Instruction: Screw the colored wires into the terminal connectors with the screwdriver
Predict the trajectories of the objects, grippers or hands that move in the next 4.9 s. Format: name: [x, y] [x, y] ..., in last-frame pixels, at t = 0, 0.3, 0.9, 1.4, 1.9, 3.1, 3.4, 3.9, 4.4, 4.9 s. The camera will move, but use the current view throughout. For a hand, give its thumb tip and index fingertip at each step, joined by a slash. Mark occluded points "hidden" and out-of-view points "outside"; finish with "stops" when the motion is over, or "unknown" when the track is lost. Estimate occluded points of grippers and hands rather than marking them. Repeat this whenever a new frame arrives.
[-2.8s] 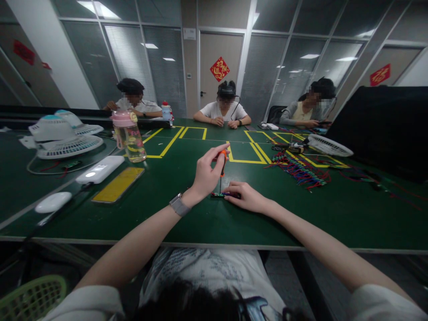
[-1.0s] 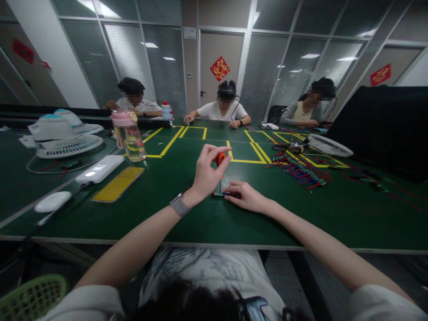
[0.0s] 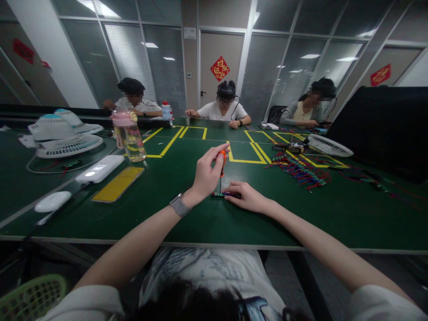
left hand: [224, 155]/[232, 146] [232, 159]/[235, 152] [229, 158]/[234, 151] [229, 158]/[232, 149] [224, 156]/[231, 146] [227, 156]/[232, 148] stops

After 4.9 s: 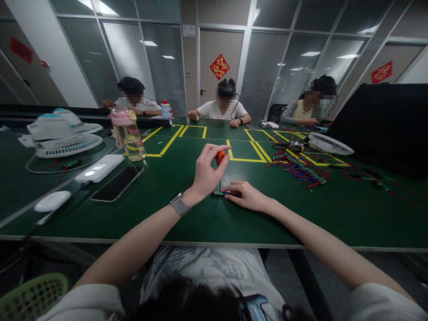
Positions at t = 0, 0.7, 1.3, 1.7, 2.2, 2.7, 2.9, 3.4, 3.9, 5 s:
orange-handled screwdriver: [221, 166] [221, 166] [222, 165] [221, 166] [222, 166] [222, 165] [220, 166] [221, 166] [222, 166] [209, 160]
left hand: [227, 156]/[231, 150] [228, 156]/[231, 149] [229, 156]/[233, 148] [226, 154]/[231, 145] [226, 154]/[230, 145] [225, 154]/[230, 143] [229, 156]/[230, 148] [228, 156]/[232, 147] [227, 155]/[231, 147] [206, 143]/[211, 133]

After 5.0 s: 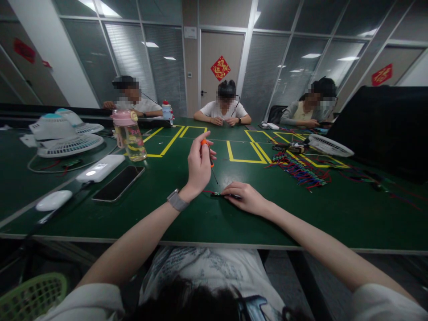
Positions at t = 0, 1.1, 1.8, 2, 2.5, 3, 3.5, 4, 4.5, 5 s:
orange-handled screwdriver: [210, 160] [203, 185] [192, 157] [191, 155] [199, 166] [202, 175] stops
small terminal board with red wire: [219, 194] [221, 193] [219, 195] [220, 194] [231, 199] [325, 204] [331, 205] [334, 203] [329, 205] [325, 208]
left hand: [207, 144]/[211, 134] [215, 198]/[216, 192] [216, 152]/[213, 158] [213, 148]/[211, 154] [220, 160]/[219, 162] [223, 170]/[224, 171] [222, 171]/[222, 173] stops
right hand: [227, 196]/[219, 197] [224, 196]/[224, 199] [223, 191]/[225, 193] [222, 193]/[223, 194] [236, 199]/[238, 202] [330, 210]/[331, 208] [338, 209]/[339, 206] [341, 205]/[338, 204] [333, 211]/[336, 209] [333, 213]/[330, 209]

